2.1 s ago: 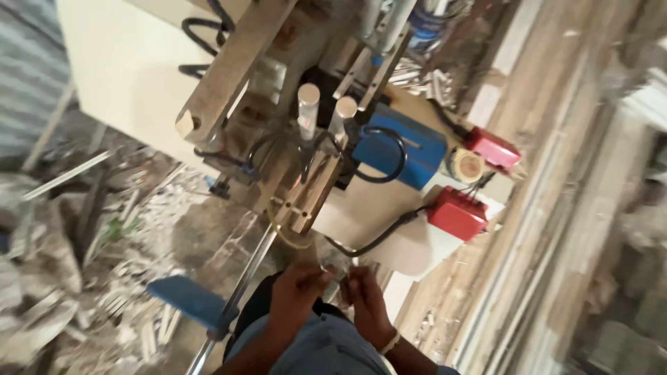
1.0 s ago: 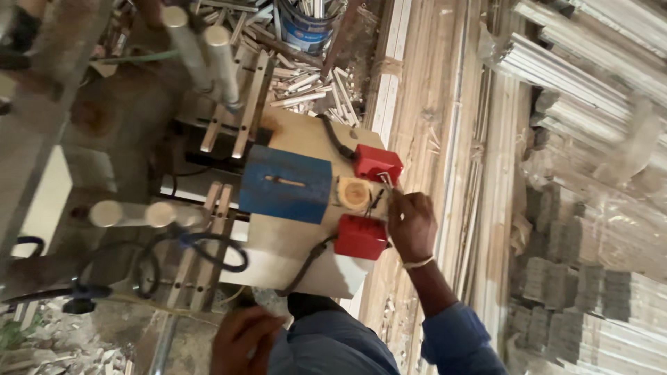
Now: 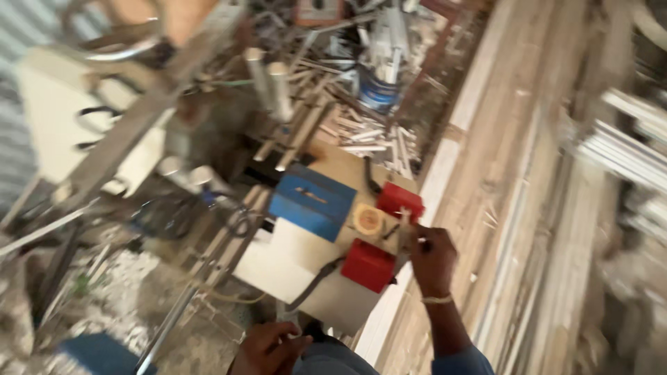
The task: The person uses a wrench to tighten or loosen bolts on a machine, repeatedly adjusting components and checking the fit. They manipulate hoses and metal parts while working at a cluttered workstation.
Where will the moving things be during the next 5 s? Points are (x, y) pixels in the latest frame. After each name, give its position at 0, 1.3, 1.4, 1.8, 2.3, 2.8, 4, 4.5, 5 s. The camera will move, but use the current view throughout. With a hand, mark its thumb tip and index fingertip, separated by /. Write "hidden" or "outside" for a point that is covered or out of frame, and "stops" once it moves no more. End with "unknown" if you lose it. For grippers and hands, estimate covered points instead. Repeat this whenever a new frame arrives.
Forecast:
silver open-ended wrench: (404, 229) (386, 250) stops
small L-shaped hex key: hidden hidden hidden (374, 278) (369, 305) (200, 369) hidden hidden hidden
left hand: (301, 346)/(308, 338) outside outside outside outside (200, 365)/(204, 356) (238, 244)/(235, 239) (234, 243)/(223, 231) (238, 251)/(232, 245)
right hand: (419, 233)/(420, 228) outside (388, 309)/(379, 306) (386, 284)/(376, 276) (368, 335)/(370, 328) (192, 374)/(195, 364) (268, 261)/(270, 255) (270, 257)/(281, 247) (253, 249)/(262, 239)

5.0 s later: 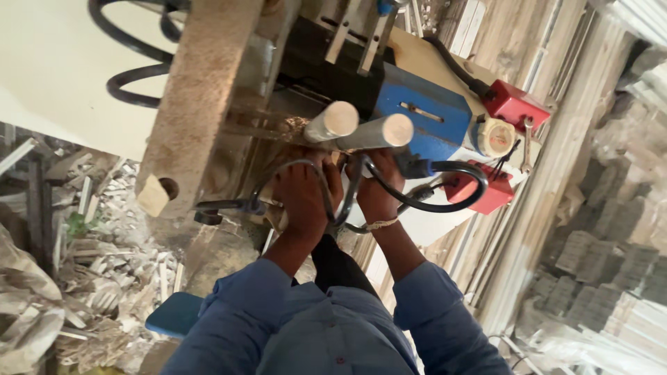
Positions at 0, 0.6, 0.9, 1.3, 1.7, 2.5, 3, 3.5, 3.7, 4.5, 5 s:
small L-shaped hex key: hidden hidden hidden hidden hidden hidden hidden hidden (346, 208) (324, 234) (326, 233)
left hand: (323, 165)/(315, 160) (333, 169)/(322, 171) (326, 168)/(319, 165) (328, 166)/(318, 158) (326, 168)/(316, 161) (324, 168)/(314, 164) (328, 170)/(316, 165) (322, 169)/(307, 158) (327, 170)/(299, 157) (322, 167)/(311, 160) (324, 166)/(314, 157)
right hand: (351, 162)/(359, 149) (351, 155)/(359, 156) (349, 160)/(355, 154) (351, 166)/(358, 149) (349, 159)/(356, 147) (345, 162)/(353, 153) (349, 158)/(355, 152) (350, 164)/(358, 158) (351, 209)/(350, 207) (321, 233)/(329, 227) (323, 234)/(330, 228)

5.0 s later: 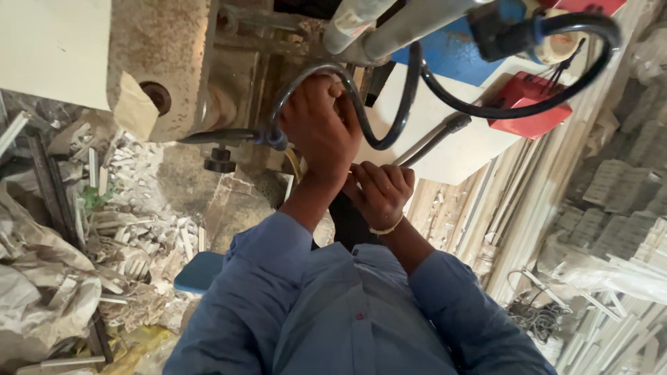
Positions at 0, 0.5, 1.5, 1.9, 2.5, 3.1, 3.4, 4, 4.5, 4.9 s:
small L-shaped hex key: (351, 173) (343, 168) (343, 168) (344, 166) (344, 168) (342, 168) (341, 168) (347, 168) (402, 156) (403, 190)
left hand: (344, 94)/(332, 82) (329, 96)/(322, 75) (328, 101)/(322, 87) (326, 93)/(322, 84) (329, 92)/(323, 84) (328, 94)/(321, 75) (330, 88)/(319, 78) (330, 90)/(318, 68) (386, 138)/(378, 121) (364, 174)/(374, 178)
right hand: (348, 175)/(356, 167) (347, 176)/(353, 165) (348, 175)/(352, 164) (346, 177)/(352, 163) (346, 173)/(351, 164) (345, 181)/(351, 166) (344, 174)/(350, 165) (352, 180)/(359, 170) (402, 167)/(398, 153) (417, 189)/(424, 182)

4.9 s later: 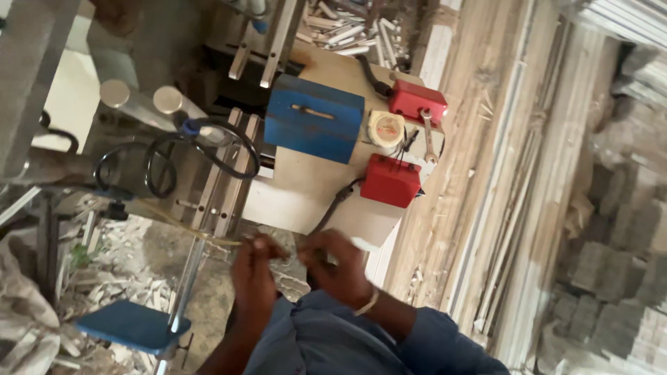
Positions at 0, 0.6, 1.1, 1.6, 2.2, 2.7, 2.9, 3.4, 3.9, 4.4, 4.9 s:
small L-shaped hex key: (292, 253) (254, 300) (226, 335) (242, 333) (245, 314) (284, 248) (276, 238) hidden hidden hidden (275, 230)
left hand: (259, 238)/(275, 242) (232, 318)/(241, 317) (226, 341)/(234, 336) (235, 336)/(241, 332) (240, 315)/(247, 314) (285, 246)/(295, 240) (278, 245)/(278, 230) (226, 231)/(219, 227) (211, 248)/(193, 245) (195, 248)/(176, 254) (202, 251)/(181, 257)
right hand: (308, 253)/(310, 247) (310, 241)/(290, 215) (248, 241)/(234, 191) (247, 220)/(234, 160) (266, 200)/(256, 154) (293, 259)/(291, 245) (294, 249)/(289, 241) (297, 156)/(300, 152) (291, 158)/(295, 150) (284, 164)/(292, 158) (278, 238)/(277, 237)

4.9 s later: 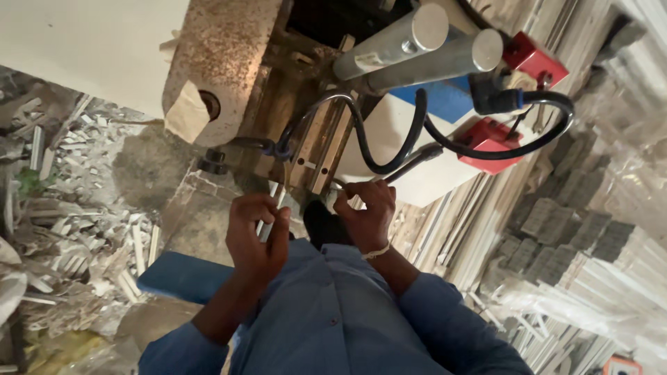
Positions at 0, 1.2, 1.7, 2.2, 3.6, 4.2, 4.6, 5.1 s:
silver open-ended wrench: (543, 107) (543, 107) (543, 107) (543, 107) (518, 101) (500, 163) (370, 225) (320, 150)
small L-shaped hex key: (341, 185) (327, 188) (321, 189) (319, 190) (274, 240) (304, 231) (328, 223) (281, 214)
left hand: (285, 208)/(268, 215) (267, 210)/(251, 216) (297, 204)/(293, 177) (296, 202)/(294, 179) (271, 235)/(273, 240) (313, 243)/(316, 247) (345, 229)/(334, 228) (283, 230)/(281, 220)
right hand: (344, 194)/(345, 193) (330, 193)/(336, 190) (323, 190)/(330, 190) (318, 193)/(327, 192) (508, 84)/(514, 86) (488, 160)/(480, 164) (371, 228)/(367, 224) (328, 149)/(324, 153)

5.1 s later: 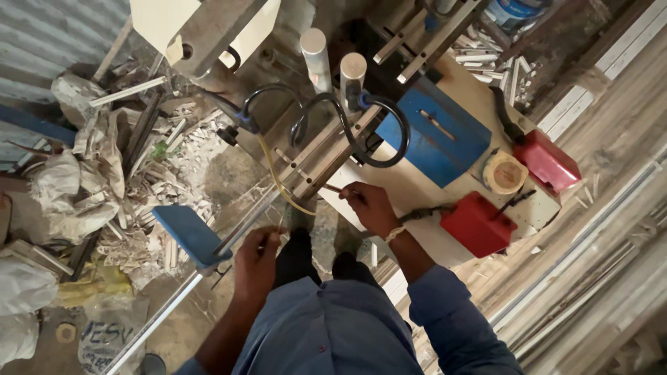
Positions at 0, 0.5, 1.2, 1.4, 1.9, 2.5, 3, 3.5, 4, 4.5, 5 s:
silver open-ended wrench: (337, 190) (335, 183) (326, 204) (333, 201) (338, 179) (337, 207) (346, 233) (345, 199) (336, 181) (320, 205) (353, 201)
small L-shaped hex key: (280, 224) (275, 226) (293, 235) (286, 235) (290, 211) (271, 204) (291, 216) (292, 221) (279, 220) (286, 202) (283, 204)
left hand: (274, 236)/(279, 229) (274, 228)/(279, 220) (291, 227)/(288, 210) (282, 225)/(281, 211) (280, 231)/(294, 219) (271, 209)/(268, 206) (279, 220)/(277, 214) (283, 226)/(281, 221) (277, 227)/(274, 220) (286, 211)/(281, 203) (281, 213)/(277, 207)
right hand: (347, 194)/(344, 197) (352, 185)/(347, 183) (331, 214)/(329, 219) (345, 207)/(341, 211) (345, 178)/(345, 181) (341, 222)/(340, 222) (350, 240)/(355, 234) (350, 204)/(345, 197) (335, 179)/(338, 190) (320, 210)/(318, 206) (343, 211)/(366, 185)

